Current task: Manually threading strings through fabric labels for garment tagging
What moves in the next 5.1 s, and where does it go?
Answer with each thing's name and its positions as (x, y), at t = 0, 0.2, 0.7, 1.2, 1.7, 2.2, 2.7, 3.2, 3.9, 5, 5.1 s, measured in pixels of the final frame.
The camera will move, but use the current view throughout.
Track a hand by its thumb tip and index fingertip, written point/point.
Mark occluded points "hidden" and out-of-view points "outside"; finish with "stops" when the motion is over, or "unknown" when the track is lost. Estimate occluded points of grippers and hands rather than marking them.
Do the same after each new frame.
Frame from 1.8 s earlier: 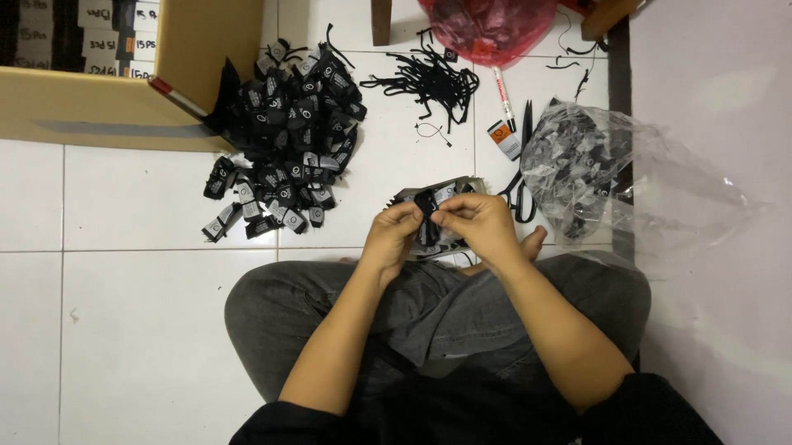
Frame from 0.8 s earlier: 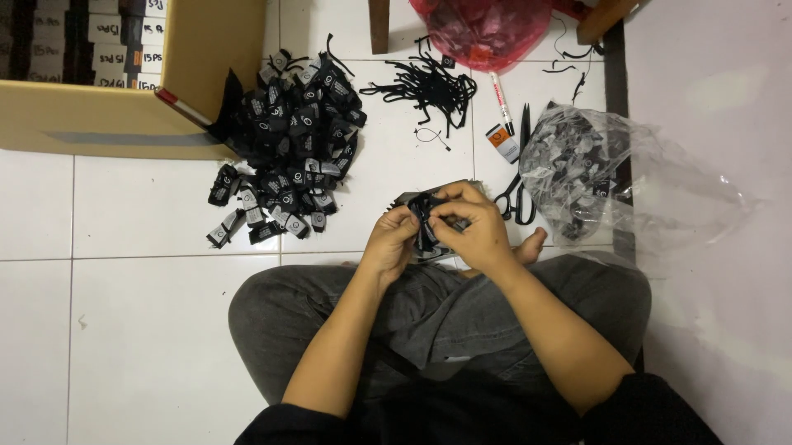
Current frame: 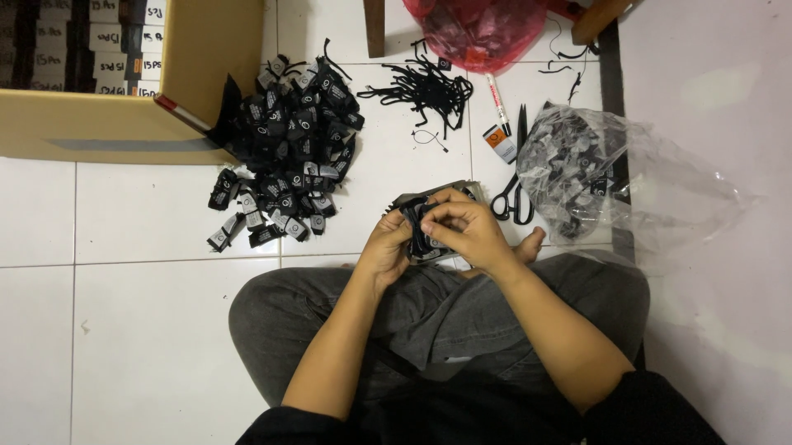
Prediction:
right hand: (425, 229)/(426, 225) (424, 227)/(426, 224) (428, 224)/(427, 225) (430, 226)/(420, 233) (419, 233)/(419, 229) (412, 231)/(420, 224) (426, 226)/(419, 225) (422, 226)/(429, 207) (423, 224)/(419, 221) (419, 225)/(426, 223) (422, 225)/(420, 226)

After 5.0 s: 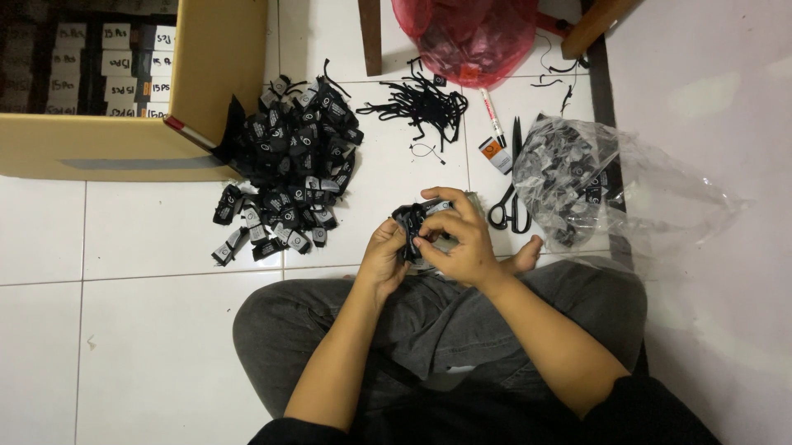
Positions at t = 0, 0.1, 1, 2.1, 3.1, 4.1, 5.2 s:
stack of black fabric labels: (410, 231) (410, 231) (412, 229) (410, 218) (395, 213) (418, 215) (423, 222)
left hand: (407, 223)/(411, 219) (406, 221)/(409, 218) (405, 224)/(410, 222) (406, 217)/(397, 211) (399, 218)/(376, 199) (423, 231)/(403, 202) (416, 226)/(413, 222)
right hand: (417, 236)/(424, 233) (420, 236)/(418, 236) (425, 238)/(414, 243) (421, 224)/(432, 196) (453, 246)/(446, 241) (420, 223)/(428, 194) (420, 231)/(445, 169)

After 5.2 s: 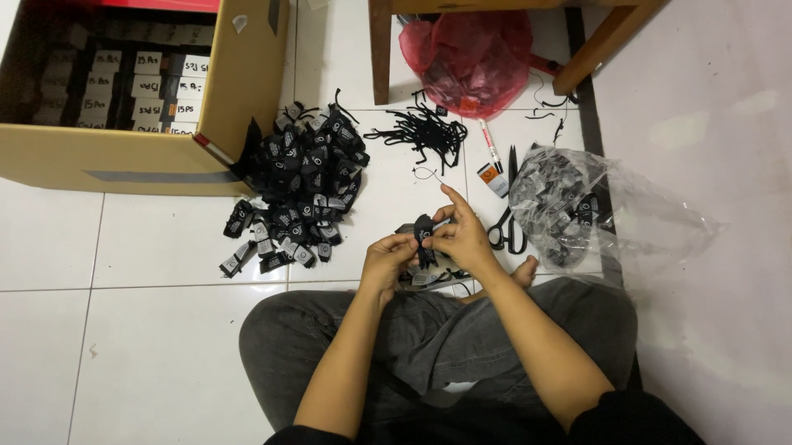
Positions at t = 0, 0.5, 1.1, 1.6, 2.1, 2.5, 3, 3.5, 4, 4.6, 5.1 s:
stack of black fabric labels: (424, 237) (421, 237) (420, 240) (417, 231) (411, 228) (414, 232) (412, 232) (406, 233) (410, 236) (417, 232) (416, 230)
left hand: (418, 241)/(415, 238) (418, 237)/(404, 216) (416, 236)/(411, 229) (419, 240)/(413, 237) (414, 235)/(405, 231) (419, 239)/(410, 235) (417, 235)/(411, 236) (406, 228)/(402, 229) (413, 233)/(408, 230) (416, 238)/(413, 235) (421, 237)/(413, 233)
right hand: (422, 245)/(446, 188) (418, 247)/(428, 209) (424, 227)/(424, 225) (418, 232)/(417, 225) (419, 235)/(419, 217) (426, 233)/(418, 229) (422, 231)/(416, 228) (419, 243)/(415, 235) (421, 236)/(414, 230) (426, 229)/(418, 226) (428, 229)/(419, 230)

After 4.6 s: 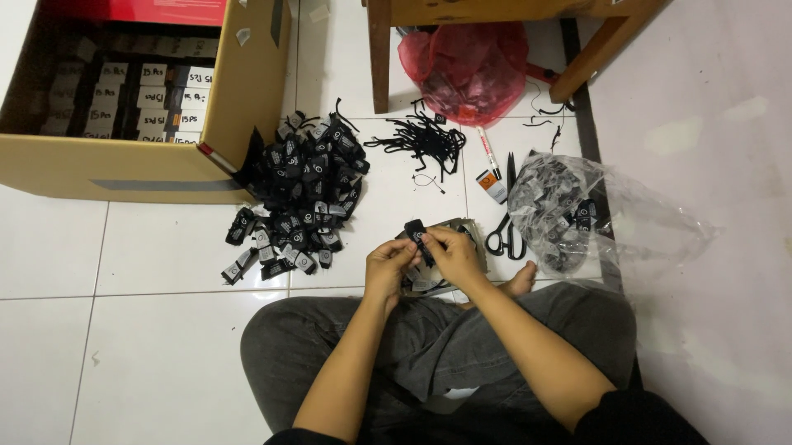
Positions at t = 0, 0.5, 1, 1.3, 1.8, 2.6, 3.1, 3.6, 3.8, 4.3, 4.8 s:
stack of black fabric labels: (417, 237) (415, 235) (406, 235) (406, 230) (405, 235) (417, 249) (432, 276) (450, 266) (440, 260) (434, 278) (431, 279)
short black string: hidden hidden hidden (441, 158) (449, 154) (441, 256) (433, 274) (445, 260) (440, 269) (434, 276) (433, 274)
left hand: (416, 243)/(413, 241) (420, 242)/(413, 238) (405, 238)/(402, 237) (405, 237)/(401, 234) (404, 239)/(400, 238) (422, 256)/(418, 249) (442, 281)/(438, 272) (445, 276)/(441, 268) (437, 266)/(433, 259) (440, 283)/(440, 272) (430, 277)/(442, 265)
right hand: (425, 234)/(418, 231) (427, 234)/(418, 235) (448, 180)/(446, 179) (440, 169)/(446, 165) (465, 177)/(454, 160) (466, 269)/(450, 252) (444, 272)/(436, 268) (461, 249)/(452, 248) (440, 276)/(445, 264) (438, 285)/(435, 282) (438, 279)/(438, 274)

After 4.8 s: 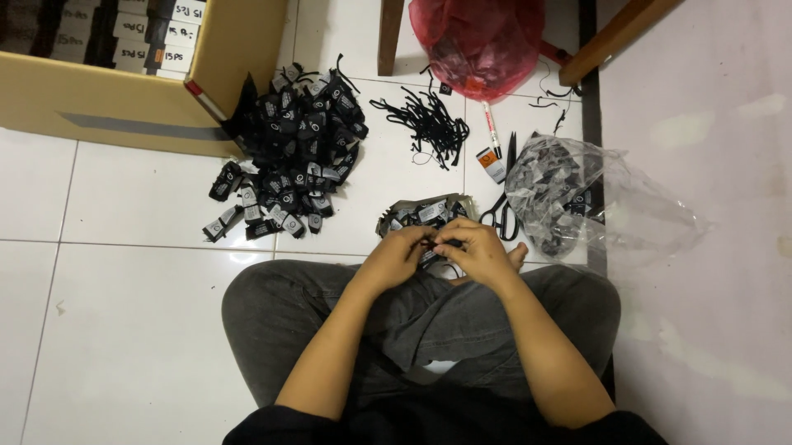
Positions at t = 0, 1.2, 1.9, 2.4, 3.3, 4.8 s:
stack of black fabric labels: (428, 248) (432, 263) (421, 270) (423, 249) (417, 248) (422, 225)
short black string: (431, 244) (437, 254) (423, 261) (426, 240) (420, 242) (426, 232)
left hand: (426, 247)/(440, 235) (434, 268)/(439, 258) (422, 257)/(425, 265) (423, 241)/(425, 238) (417, 237)/(421, 233) (424, 239)/(425, 236)
right hand: (436, 249)/(436, 244) (442, 253)/(445, 248) (432, 269)/(433, 267) (426, 248)/(428, 241) (419, 251)/(421, 243) (430, 241)/(429, 214)

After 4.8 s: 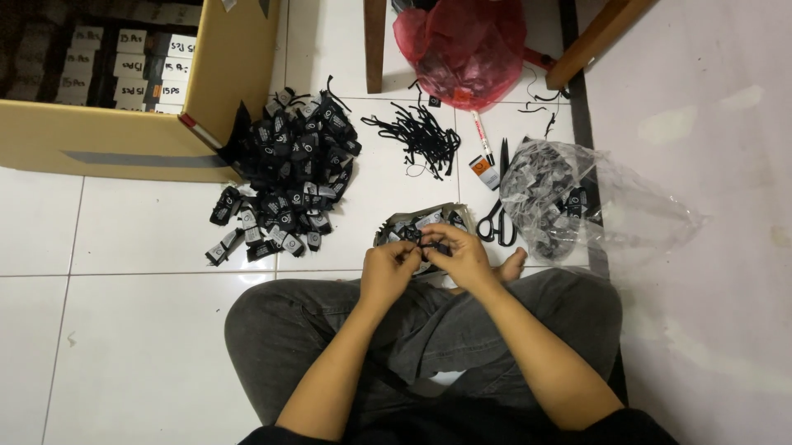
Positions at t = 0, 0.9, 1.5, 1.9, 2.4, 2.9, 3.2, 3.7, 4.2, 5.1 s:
stack of black fabric labels: (415, 239) (424, 254) (420, 255) (431, 249) (439, 247) (441, 249) (436, 248) (410, 255) (415, 235) (417, 237)
short black string: (420, 245) (422, 247) (418, 247) (430, 249) (438, 246) (439, 246) (435, 246) (413, 252) (421, 245) (421, 241)
right hand: (424, 253)/(421, 227) (427, 248)/(421, 243) (420, 251)/(421, 243) (436, 231)/(431, 234) (450, 226)/(446, 229) (449, 223)/(443, 235) (444, 227)/(441, 234) (420, 258)/(417, 264) (427, 240)/(422, 240) (427, 245)/(426, 233)

